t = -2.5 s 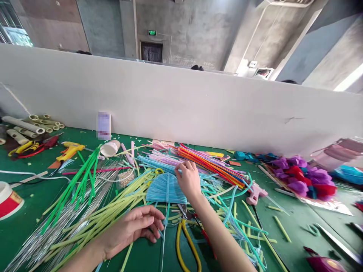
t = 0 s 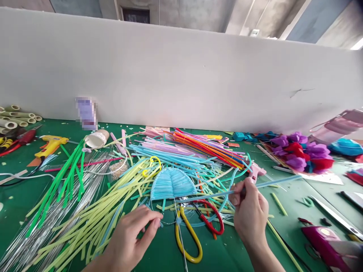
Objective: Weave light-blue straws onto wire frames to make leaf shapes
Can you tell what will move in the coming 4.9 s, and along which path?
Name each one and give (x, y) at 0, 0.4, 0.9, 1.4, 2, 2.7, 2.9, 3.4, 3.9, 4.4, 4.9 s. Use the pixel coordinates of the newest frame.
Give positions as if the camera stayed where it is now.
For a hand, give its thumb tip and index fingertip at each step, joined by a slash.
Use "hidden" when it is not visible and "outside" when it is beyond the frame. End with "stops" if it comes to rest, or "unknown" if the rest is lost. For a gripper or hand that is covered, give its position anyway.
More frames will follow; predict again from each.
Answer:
light-blue woven leaf on wire frame: (172, 186) (172, 186) (173, 184) (175, 183) (174, 184) (170, 183) (170, 182) (170, 180) stops
light-blue fuzzy straw: (237, 191) (218, 192) (208, 193) (209, 193) (195, 195) (189, 189) (189, 190) (185, 188) (180, 186) (170, 181) (164, 188)
left hand: (159, 222)/(164, 222) (159, 216)/(166, 210) (158, 205)/(165, 201) (159, 203)/(161, 206) (158, 189)/(155, 195) (160, 197)/(165, 200) (159, 195)/(164, 201) (161, 194)/(169, 194) (164, 195)/(172, 191) (166, 195)/(169, 196) (167, 197)/(169, 201)
right hand: (251, 177)/(241, 192) (235, 177)/(226, 190) (225, 177)/(216, 190) (225, 178)/(214, 192) (197, 191)/(193, 201) (186, 192)/(181, 193) (186, 194)/(180, 195) (184, 193)/(179, 193) (180, 191)/(176, 193) (175, 193)/(170, 192) (170, 197)/(168, 200)

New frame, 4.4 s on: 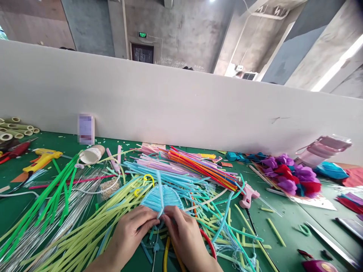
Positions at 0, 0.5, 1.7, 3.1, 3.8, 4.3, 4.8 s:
light-blue woven leaf on wire frame: (162, 199) (162, 200) (164, 200) (169, 200) (171, 194) (159, 216) (150, 213)
light-blue fuzzy straw: (162, 202) (155, 211) (135, 233) (133, 215) (138, 214) (158, 245) (144, 243)
left hand: (157, 219)/(160, 221) (158, 222)/(159, 227) (158, 226)/(157, 228) (148, 211)/(144, 211) (149, 212)/(149, 199) (142, 202)/(151, 198) (145, 209)/(142, 195)
right hand: (166, 216)/(161, 215) (161, 221)/(159, 225) (166, 215)/(165, 220) (192, 203)/(193, 211) (197, 200)/(196, 206) (189, 205)/(186, 209) (184, 209)/(183, 211)

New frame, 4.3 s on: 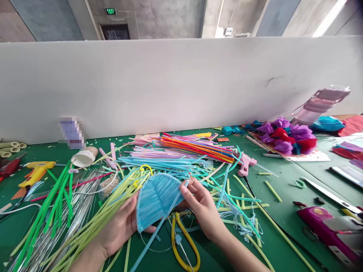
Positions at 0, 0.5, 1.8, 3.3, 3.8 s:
light-blue woven leaf on wire frame: (158, 201) (151, 199) (148, 199) (157, 224) (152, 214)
light-blue fuzzy straw: (159, 227) (148, 227) (146, 227) (173, 235) (170, 232)
left hand: (139, 192)/(150, 186) (144, 198)/(142, 185) (145, 198)/(138, 180) (155, 215)/(155, 199) (149, 204)/(145, 189)
right hand: (184, 186)/(183, 190) (181, 190)/(181, 192) (184, 199)/(181, 196) (170, 204)/(175, 195) (176, 208)/(171, 207)

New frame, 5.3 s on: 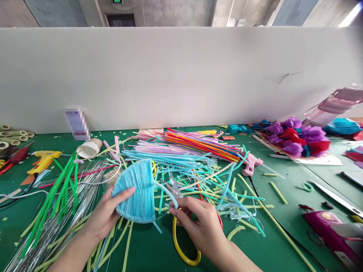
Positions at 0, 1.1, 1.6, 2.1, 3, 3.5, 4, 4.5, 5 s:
light-blue woven leaf on wire frame: (136, 192) (130, 193) (140, 199) (143, 156) (155, 162) (149, 182) (155, 182) (159, 179) (162, 179)
light-blue fuzzy straw: (162, 187) (145, 214) (159, 214) (170, 164) (177, 166) (170, 179) (174, 179) (180, 177) (183, 176)
left hand: (135, 188)/(133, 178) (128, 190)/(133, 180) (135, 194)/(137, 181) (136, 148)/(137, 139) (158, 155)/(157, 145) (157, 155)/(156, 147) (162, 153)/(158, 149) (159, 147)/(155, 147) (159, 149)/(152, 141)
right hand: (171, 211)/(171, 210) (168, 222)/(160, 220) (182, 199)/(169, 194) (180, 166)/(178, 156) (173, 148)/(173, 151) (159, 164)/(163, 165) (161, 163)/(168, 168) (164, 160)/(171, 165) (166, 157)/(169, 162)

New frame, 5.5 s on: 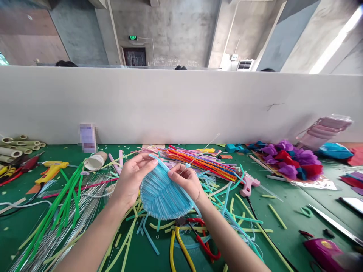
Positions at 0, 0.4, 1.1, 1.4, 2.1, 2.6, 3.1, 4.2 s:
light-blue woven leaf on wire frame: (163, 193) (162, 193) (162, 196) (162, 207) (167, 207) (164, 202) (134, 226) (154, 186)
light-blue fuzzy straw: (183, 190) (181, 193) (183, 196) (185, 215) (187, 213) (182, 215) (152, 233) (149, 225)
left hand: (159, 160)/(157, 156) (159, 161)/(156, 158) (156, 159)/(153, 157) (163, 165)/(161, 163) (166, 170)/(169, 166) (166, 169)/(165, 165) (164, 191)/(160, 192) (146, 171)/(150, 169)
right hand: (168, 172)/(172, 176) (166, 173)/(170, 178) (172, 178)/(165, 173) (173, 166)/(168, 170) (169, 166)/(169, 174) (174, 163)/(169, 169) (168, 174)/(165, 189) (173, 171)/(169, 177)

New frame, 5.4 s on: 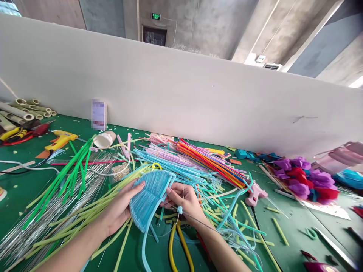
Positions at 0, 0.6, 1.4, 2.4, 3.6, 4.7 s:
light-blue woven leaf on wire frame: (150, 197) (150, 201) (150, 199) (152, 199) (154, 181) (149, 182)
light-blue fuzzy straw: (147, 227) (147, 229) (145, 229) (151, 227) (129, 205) (127, 204)
left hand: (148, 185)/(149, 179) (149, 187)/(147, 182) (148, 185)/(148, 180) (150, 186)/(145, 176) (144, 183)/(143, 170) (148, 187)/(146, 182)
right hand: (168, 188)/(163, 194) (173, 181)/(168, 187) (163, 200)/(165, 207) (166, 203)/(165, 209) (155, 197)/(154, 201) (154, 201)/(154, 203)

